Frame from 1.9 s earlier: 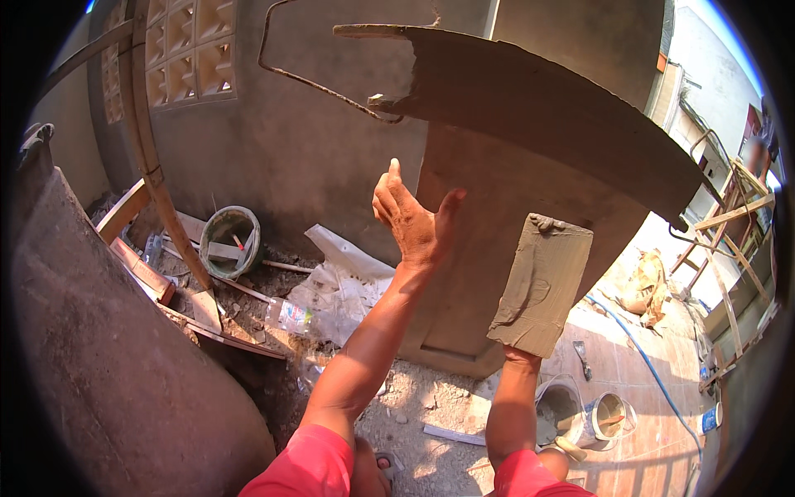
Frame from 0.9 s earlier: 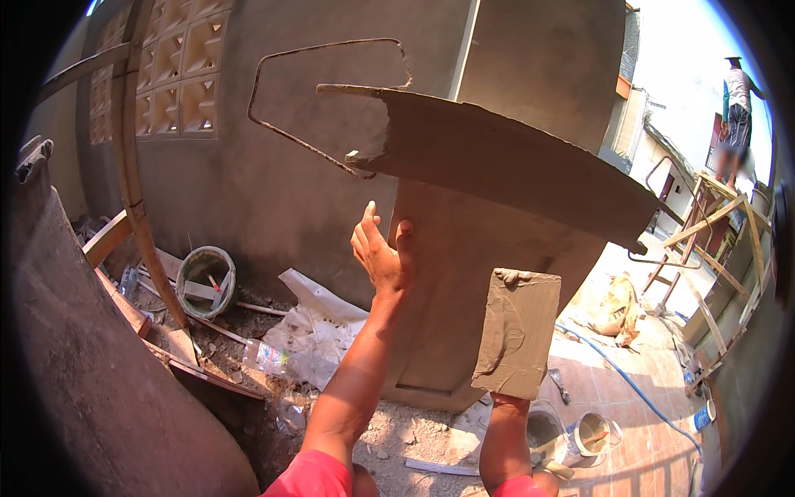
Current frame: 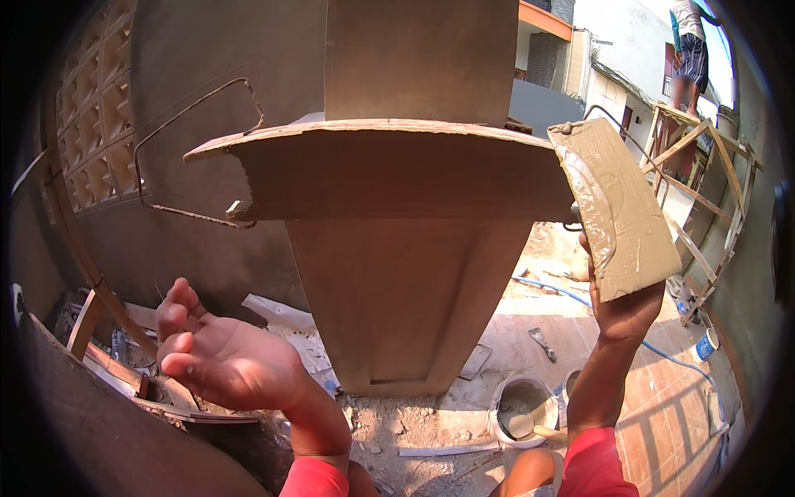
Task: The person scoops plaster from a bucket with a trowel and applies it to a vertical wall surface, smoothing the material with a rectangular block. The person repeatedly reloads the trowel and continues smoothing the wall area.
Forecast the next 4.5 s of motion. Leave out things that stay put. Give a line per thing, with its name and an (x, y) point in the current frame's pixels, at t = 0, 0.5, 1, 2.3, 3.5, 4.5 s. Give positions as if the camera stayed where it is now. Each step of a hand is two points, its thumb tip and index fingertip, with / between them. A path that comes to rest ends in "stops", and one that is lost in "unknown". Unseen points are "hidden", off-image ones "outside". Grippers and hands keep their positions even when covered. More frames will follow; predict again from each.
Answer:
rectangular plastering trowel with wooden handle: (614, 209) (578, 230) (483, 220) (337, 238) (566, 360) (545, 359)
left hand: (174, 365)/(183, 327) (341, 362)/(330, 356) (297, 462)/(288, 449) (241, 494)/(242, 487) (412, 136)/(440, 151) (401, 145)/(439, 161)
right hand: (653, 249)/(622, 216) (617, 242)/(592, 231) (526, 208)/(495, 213) (393, 244)/(327, 233) (595, 362)/(541, 354) (575, 374)/(541, 355)

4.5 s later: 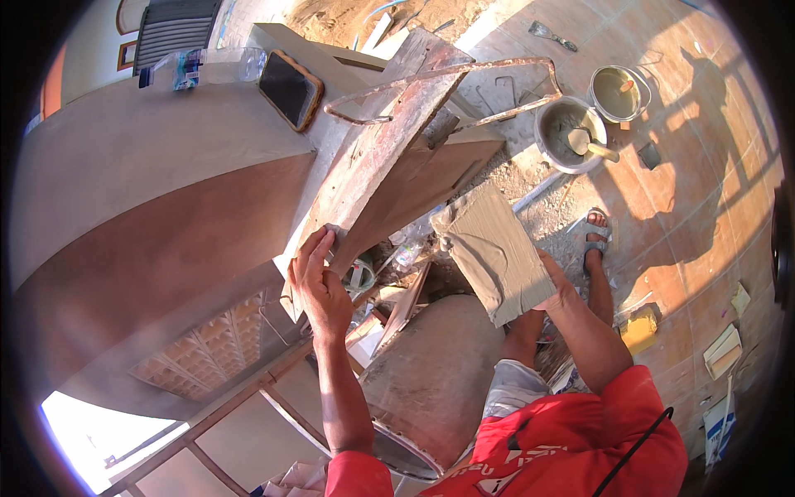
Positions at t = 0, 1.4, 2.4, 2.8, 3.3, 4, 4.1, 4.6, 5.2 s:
rectangular plastering trowel with wooden handle: (492, 255) (404, 219) (447, 214) (433, 168) (377, 196) (448, 165) (436, 158) (382, 232) (336, 279)
left hand: (322, 273)/(330, 234) (323, 266)/(338, 239) (319, 269)/(337, 246) (306, 281)/(308, 254) (377, 332)/(361, 339) (429, 379)/(425, 389) (428, 376)/(425, 386) (429, 371)/(428, 378) (418, 377)/(419, 383)
right hand: (520, 253)/(493, 242) (433, 251)/(420, 224) (459, 234)/(475, 196) (453, 192)/(467, 154) (413, 206)/(408, 192) (470, 183)/(458, 148) (450, 175)/(453, 139) (412, 228)/(412, 217) (358, 268)/(347, 271)

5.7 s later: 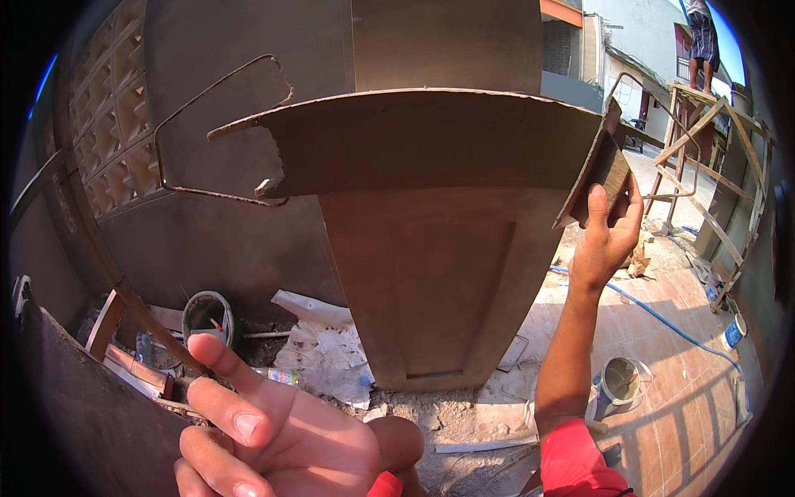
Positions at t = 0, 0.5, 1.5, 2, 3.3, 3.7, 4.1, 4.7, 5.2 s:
rectangular plastering trowel with wooden handle: (596, 168) (298, 165) (633, 220) (600, 180) (607, 161) (441, 183) (618, 193) (585, 194) (478, 150)
left hand: outside (208, 487)/(157, 457) (409, 180)/(404, 119) (452, 55)/(410, 76) (456, 52)/(392, 107) outside outside/(124, 433) outside/(191, 430) outside/(219, 474)
right hand: (596, 187)/(617, 173) (302, 207)/(321, 156) (638, 252)/(665, 214) (605, 218)/(625, 164) (610, 191)/(637, 164) (475, 226)/(498, 168) (615, 229)/(621, 200) (580, 235)/(604, 209) (477, 194)/(514, 161)

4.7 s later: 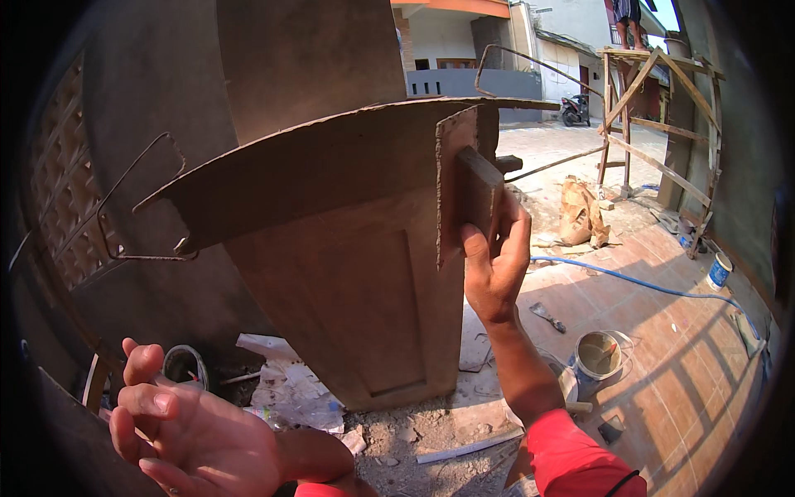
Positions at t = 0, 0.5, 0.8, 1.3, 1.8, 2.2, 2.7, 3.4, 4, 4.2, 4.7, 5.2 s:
rectangular plastering trowel with wooden handle: (466, 184) (336, 174) (200, 249) (372, 163) (158, 242) (404, 212) (479, 264) (418, 260) (287, 296) (280, 316) (292, 224) (248, 155)
left hand: (147, 465)/(108, 397) (151, 476)/(112, 414) (145, 478)/(106, 428) (136, 448)/(100, 405) (127, 473)/(97, 442) (120, 440)/(94, 405) (101, 414)/(83, 366) (110, 440)/(88, 389) (107, 455)/(82, 408) (105, 456)/(79, 413) (120, 414)/(99, 376) (117, 425)/(94, 388)
right hand: (469, 227)/(494, 193) (348, 214)/(371, 175) (235, 273)/(244, 223) (373, 199)/(409, 173) (171, 264)/(175, 227) (428, 294)/(422, 248) (506, 295)/(491, 265) (432, 285)/(423, 253) (307, 318)/(301, 285) (310, 327)/(289, 297) (324, 260)/(301, 195) (262, 170)/(240, 117)

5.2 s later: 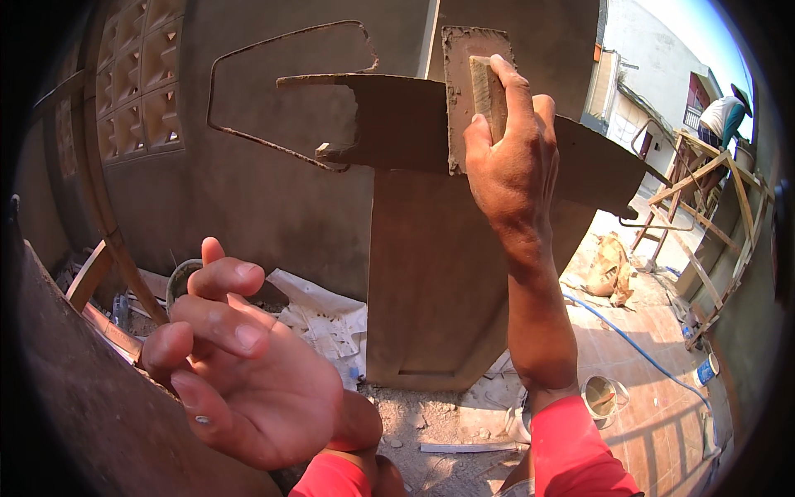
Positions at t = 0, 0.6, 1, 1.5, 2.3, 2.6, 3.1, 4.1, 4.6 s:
rectangular plastering trowel with wooden handle: (481, 99) (583, 165) (472, 134) (553, 186) (524, 169) (620, 191) (370, 133) (583, 280) (589, 263)
left hand: (186, 391)/(176, 325) (189, 416)/(165, 353) (176, 424)/(146, 369) (185, 441)/(167, 405) (246, 431)/(264, 399) (266, 424)/(294, 378) (191, 438)/(172, 404) (279, 447)/(327, 409) (316, 496)/(398, 472)
right hand: (483, 120)/(497, 63) (585, 189)/(611, 163) (452, 167)/(497, 127) (556, 218)/(551, 168) (525, 220)/(564, 190) (613, 211)/(629, 204) (352, 175)/(384, 137) (596, 311)/(591, 288) (594, 286)/(594, 263)

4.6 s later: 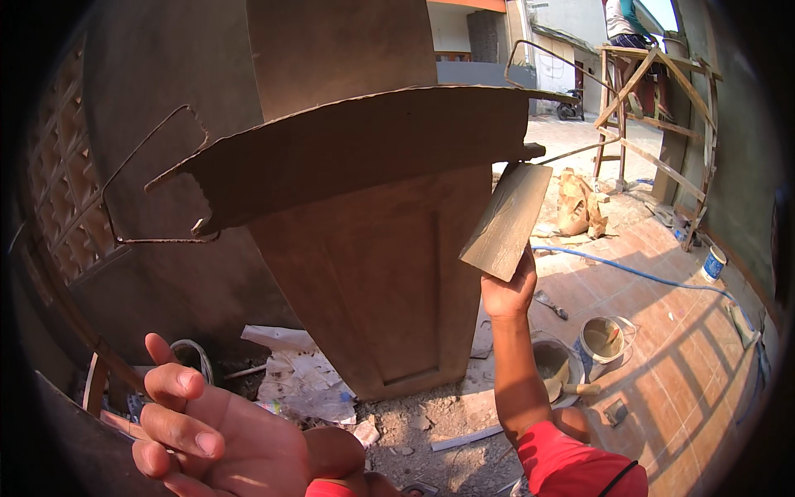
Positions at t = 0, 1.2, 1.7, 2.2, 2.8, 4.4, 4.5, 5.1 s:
rectangular plastering trowel with wooden handle: (507, 221) (352, 265) (291, 279) (318, 300) (555, 215) (512, 184) (508, 183) (528, 152)
left hand: (172, 481)/(147, 448) outside/(111, 479) outside/(106, 469) outside/(119, 475) (207, 480)/(185, 441) (316, 436)/(347, 374) (317, 435)/(348, 374) (318, 430)/(341, 367)
right hand: (521, 243)/(513, 219) (360, 291)/(354, 258) (303, 303)/(290, 270) (352, 332)/(317, 310) (566, 243)/(556, 211) (507, 209)/(531, 194) (503, 210)/(528, 195) (527, 180)/(546, 162)

